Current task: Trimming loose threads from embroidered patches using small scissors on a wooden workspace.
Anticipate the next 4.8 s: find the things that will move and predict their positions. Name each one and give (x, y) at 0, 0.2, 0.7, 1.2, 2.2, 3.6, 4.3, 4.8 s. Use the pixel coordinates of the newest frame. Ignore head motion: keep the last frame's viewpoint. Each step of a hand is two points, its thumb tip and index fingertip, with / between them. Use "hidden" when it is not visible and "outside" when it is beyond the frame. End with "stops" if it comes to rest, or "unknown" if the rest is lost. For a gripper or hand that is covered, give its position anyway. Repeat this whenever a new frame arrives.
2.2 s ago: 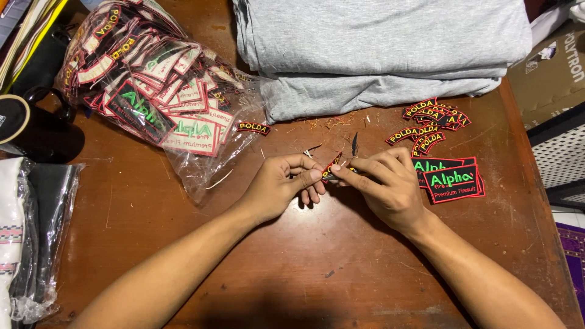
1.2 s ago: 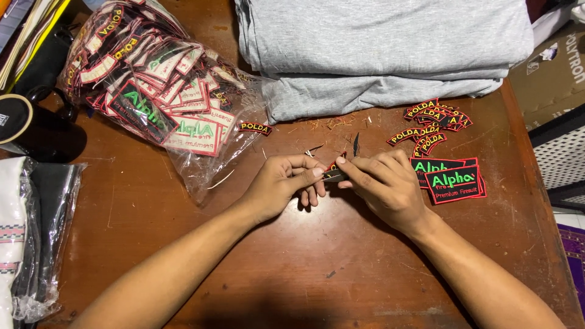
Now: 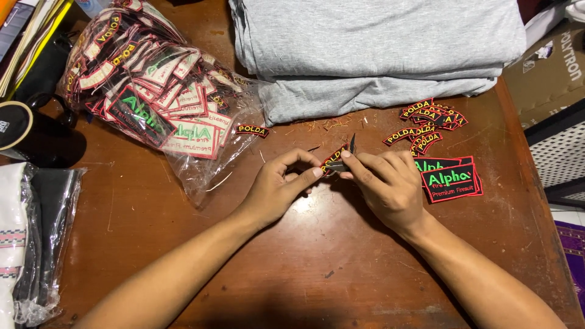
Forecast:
curved POLDA patch: (335, 158) (332, 160) (329, 157) (326, 158) (324, 158) (323, 162) stops
left hand: (321, 172)/(322, 165) (324, 177)/(325, 169) (324, 174)/(323, 165) (324, 175)/(324, 169) (322, 176)/(323, 173) (320, 176)/(322, 174) (324, 180)/(326, 170) (326, 186)/(326, 173)
right hand: (344, 169)/(342, 155) (344, 170)/(341, 156) (346, 169)/(342, 154) (348, 169)/(342, 157) (346, 172)/(340, 158) (337, 180)/(332, 165) stops

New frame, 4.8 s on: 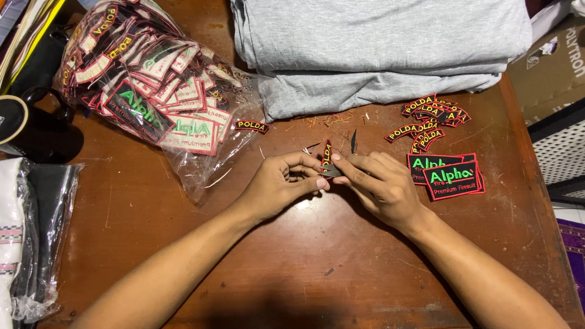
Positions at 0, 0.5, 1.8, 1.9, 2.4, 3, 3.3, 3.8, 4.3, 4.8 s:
yellow-handled thread snips: (347, 170) (346, 170) (361, 147) (362, 147) (378, 151) (364, 162) (377, 162) (363, 160) (362, 149) (358, 159)
curved POLDA patch: (327, 159) (325, 157) (322, 154) (316, 153) (332, 163) (325, 167) (326, 166) (327, 166) (328, 156) (330, 164)
left hand: (326, 183)/(327, 169) (326, 181)/(326, 169) (309, 164)/(312, 162) (306, 165)/(305, 164) (316, 165)/(313, 156) (333, 176)/(333, 156) (320, 167)/(329, 154) (314, 165)/(329, 154) (314, 157)/(329, 147) (321, 172)/(329, 160)
right hand: (338, 177)/(331, 160) (336, 176)/(329, 161) (360, 153)/(357, 132) (359, 152)/(357, 131) (357, 151)/(357, 164) (342, 167)/(351, 182) (353, 155)/(352, 170) (339, 165)/(340, 165) (343, 158)/(340, 152) (340, 167)/(337, 163)

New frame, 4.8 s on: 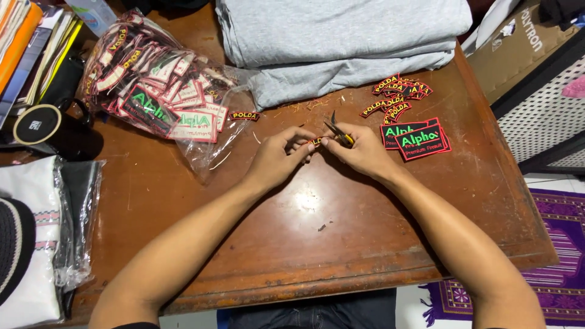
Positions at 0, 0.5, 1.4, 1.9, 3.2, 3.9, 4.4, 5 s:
yellow-handled thread snips: (342, 135) (416, 112) (363, 145) (352, 148) (349, 134) (343, 135) stops
curved POLDA patch: (317, 142) (386, 103) (405, 87) stops
curved POLDA patch: (243, 115) (243, 115) (296, 142) (328, 157) (317, 136) (310, 137) stops
left hand: (309, 147)/(315, 136) (273, 135)/(286, 127) (284, 124)/(283, 122) (320, 161)/(325, 156) (309, 134)/(316, 124) (301, 131)/(310, 131) (308, 139)/(310, 134) (296, 127)/(303, 126)
right hand: (327, 143)/(324, 141) (402, 113)/(396, 105) (352, 147)/(345, 137) (333, 156)/(332, 157) (330, 135)/(333, 146) (325, 138)/(326, 146) (322, 146)/(322, 149) (324, 141)/(325, 149)

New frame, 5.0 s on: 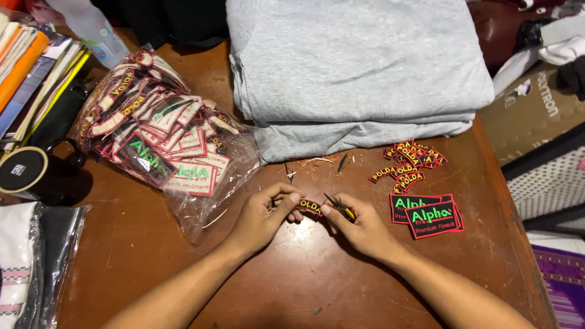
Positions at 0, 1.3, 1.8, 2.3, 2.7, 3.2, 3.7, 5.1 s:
yellow-handled thread snips: (341, 207) (330, 230) (345, 217) (344, 213) (338, 215) (346, 207) (341, 212) (328, 194)
curved POLDA patch: (308, 206) (312, 205) (308, 198) (305, 210) (306, 207) (301, 196) (307, 211) (299, 203)
left hand: (297, 195)/(304, 193) (303, 201)/(309, 201) (298, 194)/(303, 193) (312, 215)/(316, 209) (306, 206)/(310, 209) (298, 195)/(301, 194) (311, 213)/(319, 208) (296, 193)/(293, 194)
right hand: (324, 209)/(324, 217) (318, 218)/(317, 215) (328, 206)/(326, 201) (325, 210)/(323, 208) (325, 223)/(319, 208) (327, 207)/(321, 200) (323, 214)/(323, 216) (329, 205)/(329, 183)

